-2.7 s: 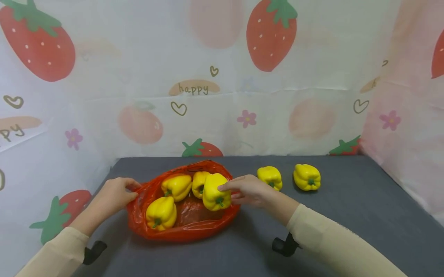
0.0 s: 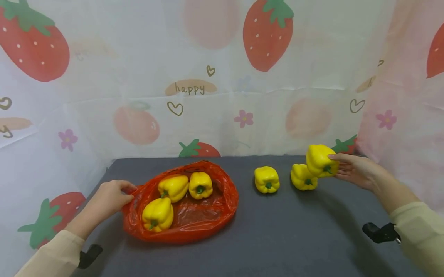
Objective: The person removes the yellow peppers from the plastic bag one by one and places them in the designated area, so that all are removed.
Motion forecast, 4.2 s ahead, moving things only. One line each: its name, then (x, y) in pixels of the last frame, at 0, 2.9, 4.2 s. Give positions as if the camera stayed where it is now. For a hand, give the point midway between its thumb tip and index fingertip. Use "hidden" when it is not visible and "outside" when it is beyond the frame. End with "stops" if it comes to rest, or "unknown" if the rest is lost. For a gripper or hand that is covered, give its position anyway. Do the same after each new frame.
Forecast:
yellow bell pepper: (322, 161) (338, 179) (338, 179)
right hand: (319, 154) (340, 163) (233, 169)

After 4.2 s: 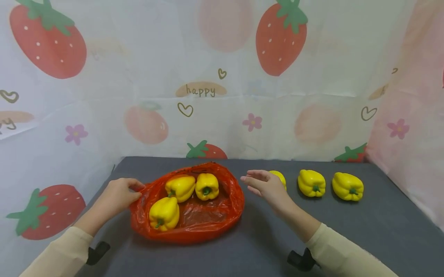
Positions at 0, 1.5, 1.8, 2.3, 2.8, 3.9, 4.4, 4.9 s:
yellow bell pepper: (164, 214) (164, 214) (164, 214) (164, 214) (165, 214) (196, 204) (213, 206) (231, 207)
right hand: (241, 172) (178, 201) (179, 200) (172, 201) (174, 202) (204, 193) (220, 195) (235, 196)

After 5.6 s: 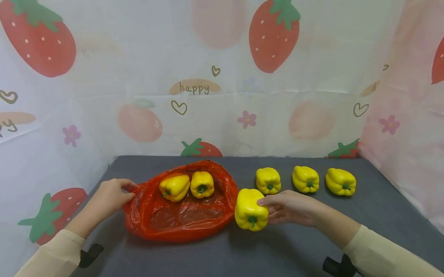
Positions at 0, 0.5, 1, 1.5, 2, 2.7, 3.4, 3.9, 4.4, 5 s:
yellow bell pepper: (251, 209) (266, 213) (275, 213) stops
right hand: (252, 200) (266, 203) (274, 203) (275, 206) (274, 205) (274, 180) (225, 175) (206, 173) (200, 174) (199, 176)

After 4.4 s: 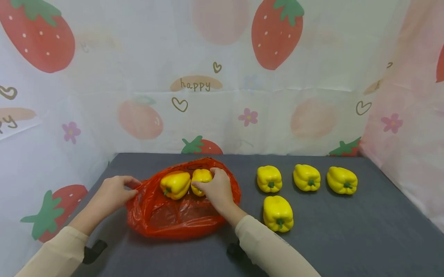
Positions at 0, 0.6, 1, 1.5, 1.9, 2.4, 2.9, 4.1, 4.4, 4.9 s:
yellow bell pepper: (202, 182) (202, 182) (201, 183) (209, 182) (215, 181) (235, 177) (263, 176) (318, 198) (325, 204) (326, 211)
right hand: (201, 172) (200, 174) (200, 174) (208, 173) (215, 171) (235, 168) (262, 169) (313, 188) (320, 194) (321, 198)

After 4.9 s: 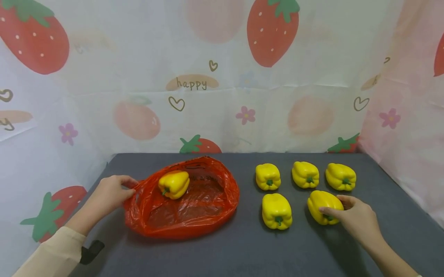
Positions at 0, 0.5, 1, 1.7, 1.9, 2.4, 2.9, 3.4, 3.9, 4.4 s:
right hand: (319, 195) (317, 197) (315, 187) (234, 177) (222, 179) (195, 183) (185, 181) (184, 179) stops

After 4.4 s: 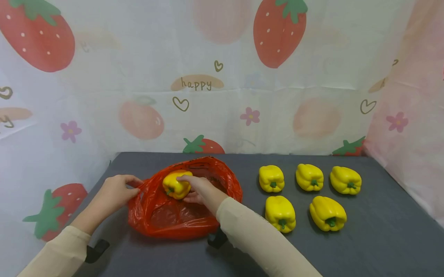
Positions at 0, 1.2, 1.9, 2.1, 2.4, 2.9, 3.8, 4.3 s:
yellow bell pepper: (178, 184) (202, 189) (226, 184) (234, 185) (246, 183) (262, 182) (298, 179) (316, 182)
right hand: (186, 176) (208, 182) (231, 178) (239, 178) (250, 178) (265, 178) (298, 177) (318, 178)

